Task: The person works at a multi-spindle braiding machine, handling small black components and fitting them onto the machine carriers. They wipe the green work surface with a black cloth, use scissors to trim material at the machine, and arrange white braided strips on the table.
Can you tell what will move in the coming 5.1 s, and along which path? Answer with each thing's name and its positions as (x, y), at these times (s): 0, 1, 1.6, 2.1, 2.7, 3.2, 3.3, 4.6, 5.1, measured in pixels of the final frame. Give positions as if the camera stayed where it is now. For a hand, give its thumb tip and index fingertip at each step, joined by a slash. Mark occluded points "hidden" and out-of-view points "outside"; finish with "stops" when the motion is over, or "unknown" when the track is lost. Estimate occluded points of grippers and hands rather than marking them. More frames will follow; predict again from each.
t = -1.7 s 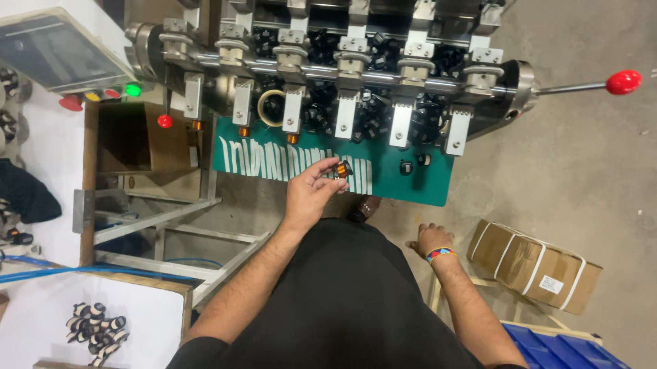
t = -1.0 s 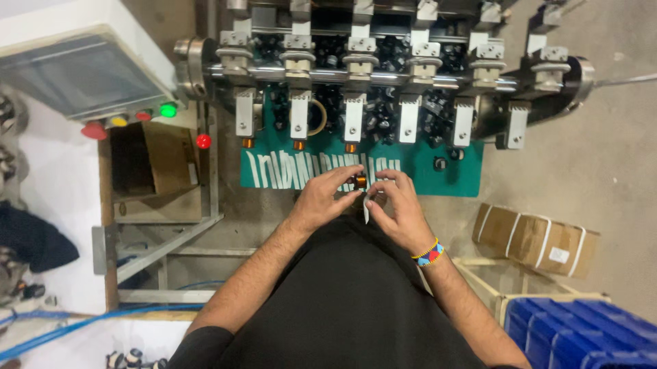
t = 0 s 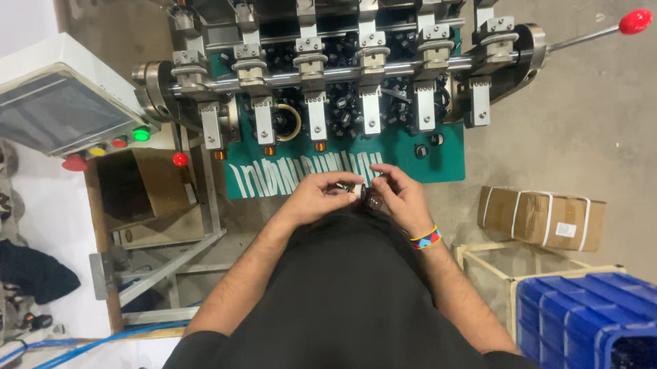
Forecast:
copper-wound black bobbin: (356, 191) (414, 147) (424, 151) stops
copper-wound black bobbin: (320, 147) (320, 147) (319, 162) (304, 174) (345, 166) (347, 180) (352, 184) (319, 208) (314, 187)
white tape strip: (380, 162) (380, 162) (380, 162) (380, 162) (380, 162) (380, 162) (380, 162) (329, 207) hidden
left hand: (351, 196)/(360, 176) (312, 126)/(306, 121) (313, 178)/(315, 167) (314, 187)/(318, 165) (344, 179)/(346, 158) (342, 189)/(334, 174) (348, 193)/(340, 177) (318, 205)/(329, 194) (323, 198)/(322, 156)
right hand: (371, 183)/(367, 170) (409, 155)/(413, 151) (330, 158)/(325, 174) (337, 181)/(325, 201) (347, 193)/(350, 198) (381, 158)/(381, 149) (375, 155)/(375, 148) (343, 192)/(344, 181) (342, 186)/(343, 169)

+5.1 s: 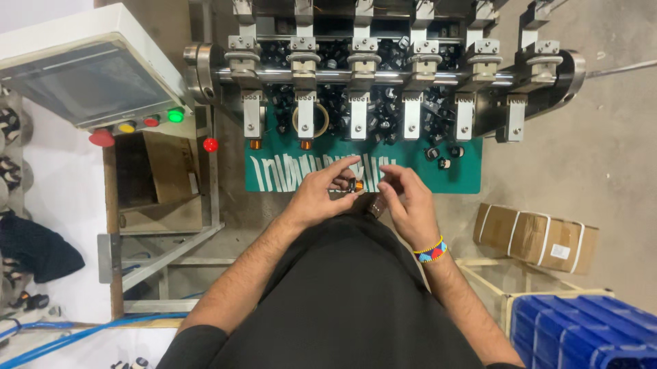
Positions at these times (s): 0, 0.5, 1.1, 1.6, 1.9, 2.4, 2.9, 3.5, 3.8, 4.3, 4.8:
copper-wound black bobbin: (355, 186) (408, 186) (422, 184) (425, 176) (389, 165) (413, 153) stops
copper-wound black bobbin: (306, 145) (306, 145) (306, 145) (306, 145) (306, 145) (306, 160) (345, 166) (403, 159) (357, 169) (373, 171) (349, 177)
white tape strip: (393, 166) (393, 166) (393, 166) (393, 166) (393, 166) (393, 166) (393, 166) (393, 166) (393, 166) (377, 201) (361, 187)
left hand: (354, 198)/(358, 157) (409, 202)/(423, 158) (423, 192)/(416, 187) (325, 132)/(304, 122) (283, 141)/(278, 139) (301, 177)/(301, 164) (339, 176)/(343, 150) (387, 169)/(384, 151) (349, 182)/(340, 165) (366, 187)/(362, 160) (353, 185)/(359, 165)
right hand: (376, 188)/(378, 172) (415, 190)/(414, 175) (440, 199)/(434, 182) (421, 175)/(426, 170) (381, 170)/(387, 165) (319, 157)/(311, 173) (359, 179)/(349, 197) (385, 190)/(386, 193) (388, 172)/(389, 157) (384, 194)/(383, 184) (366, 198)/(368, 187)

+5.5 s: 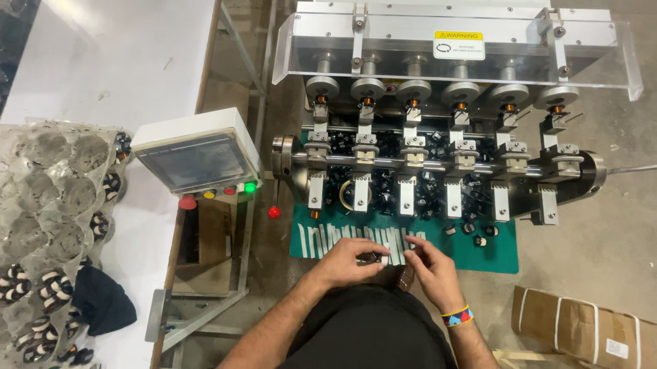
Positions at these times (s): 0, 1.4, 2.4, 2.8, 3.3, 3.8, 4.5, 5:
copper-wound black bobbin: (378, 258) (460, 234) hidden hidden (464, 236) stops
copper-wound black bobbin: (315, 214) hidden (310, 222) (306, 214) (386, 266) (490, 251) (472, 262) (392, 246)
left hand: (381, 267)/(389, 252) (317, 203)/(296, 198) (313, 248)/(311, 247) (293, 220)/(290, 214) (371, 275)/(377, 251) (451, 256)/(445, 235) (443, 265)/(436, 246) (381, 255)/(379, 237)
right hand: (401, 255)/(401, 240) (445, 235)/(452, 230) (324, 209)/(320, 222) (323, 203)/(318, 215) (380, 244)/(388, 269) (466, 270)/(455, 280) (444, 283)/(442, 284) (447, 301)/(452, 282)

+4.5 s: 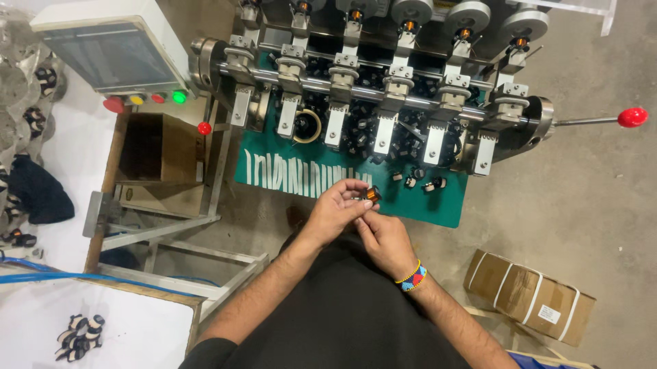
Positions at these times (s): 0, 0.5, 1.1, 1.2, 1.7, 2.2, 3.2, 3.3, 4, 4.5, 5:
copper-wound black bobbin: (371, 195) (316, 178) (305, 179) (315, 178) (337, 183) (362, 189) (311, 208) (312, 207) (411, 213) hidden hidden
white tape strip: (365, 188) (365, 188) (369, 197) (352, 204) (386, 224) (370, 199) hidden hidden hidden hidden hidden
left hand: (366, 203)/(366, 185) (310, 187)/(313, 169) (301, 190)/(303, 171) (312, 188)/(314, 168) (380, 204)/(392, 181) (360, 196)/(367, 182) (307, 218)/(320, 201) (309, 218)/(320, 203) (372, 195)/(359, 175) (383, 167)/(363, 136) (377, 156)/(368, 136)
right hand: (356, 219)/(357, 220) (386, 245)/(395, 229) (370, 185)/(371, 182) (360, 200)/(361, 196) (386, 195)/(392, 180) (380, 215)/(381, 213) (318, 203)/(320, 201) (317, 201)/(319, 198) (407, 213)/(413, 205) (420, 271)/(422, 267) (423, 293)/(421, 293)

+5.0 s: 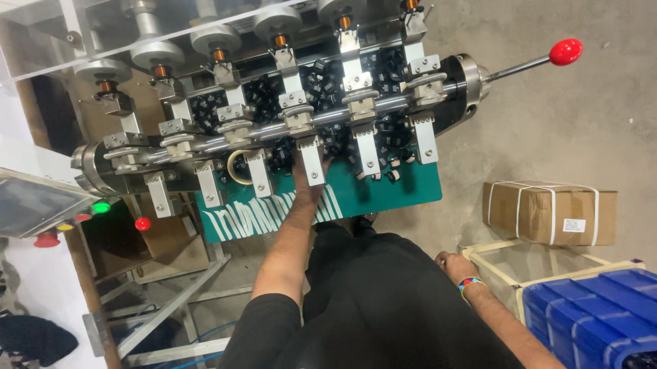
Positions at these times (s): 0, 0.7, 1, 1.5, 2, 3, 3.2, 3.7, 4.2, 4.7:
bunch of empty black bobbins: hidden (301, 177) (321, 205) (299, 217) (324, 221) (351, 215) (357, 210) (347, 207) (334, 206) (311, 227)
empty black bobbin: hidden hidden hidden (320, 206) (330, 210) (422, 160) stops
empty black bobbin: hidden hidden hidden hidden hidden hidden (374, 205) (376, 188) (375, 174) (377, 173)
left hand: (332, 155)/(314, 138) (291, 158)/(304, 157) (307, 187)/(328, 189) (292, 194)/(313, 202) (328, 199)/(342, 205) (354, 202)/(355, 192) (359, 193)/(361, 191) (353, 191)/(361, 186) (344, 210)/(338, 193) (312, 205)/(322, 203)
right hand: (437, 260)/(436, 260) (413, 243)/(413, 239) (343, 207)/(344, 193) (334, 202)/(335, 190) (333, 215)/(342, 187) (422, 159)/(410, 162) (390, 192)/(386, 180) (378, 186)/(375, 179) (376, 168)/(366, 170) (344, 189)/(337, 194)

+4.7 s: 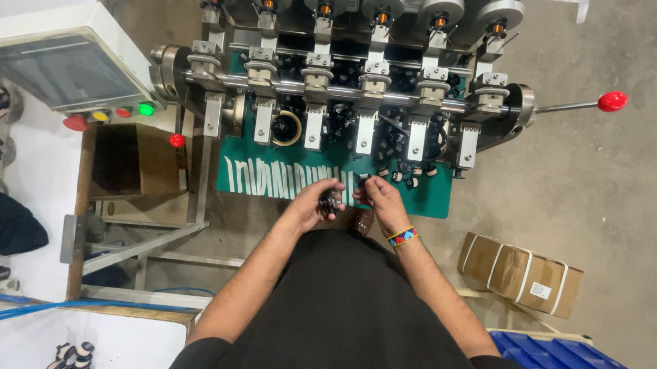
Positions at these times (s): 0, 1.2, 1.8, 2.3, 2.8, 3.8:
bunch of empty black bobbins: (327, 204) hidden (273, 203) (263, 198) hidden hidden
empty black bobbin: (362, 180) (365, 161) stops
empty black bobbin: hidden (314, 184) (321, 159) stops
empty black bobbin: hidden hidden hidden (287, 187) (291, 155) (292, 154)
empty black bobbin: hidden hidden hidden hidden (250, 188) (243, 150)
left hand: (337, 184)/(343, 187) (314, 195)/(313, 175) (277, 189)/(285, 181) (273, 174)/(286, 172) (257, 193)/(261, 183) (229, 183)/(238, 186)
right hand: (370, 179)/(360, 183) (322, 192)/(323, 186) (340, 160)/(325, 161) (283, 192)/(281, 181) (289, 156)/(288, 159) (247, 150)/(244, 154)

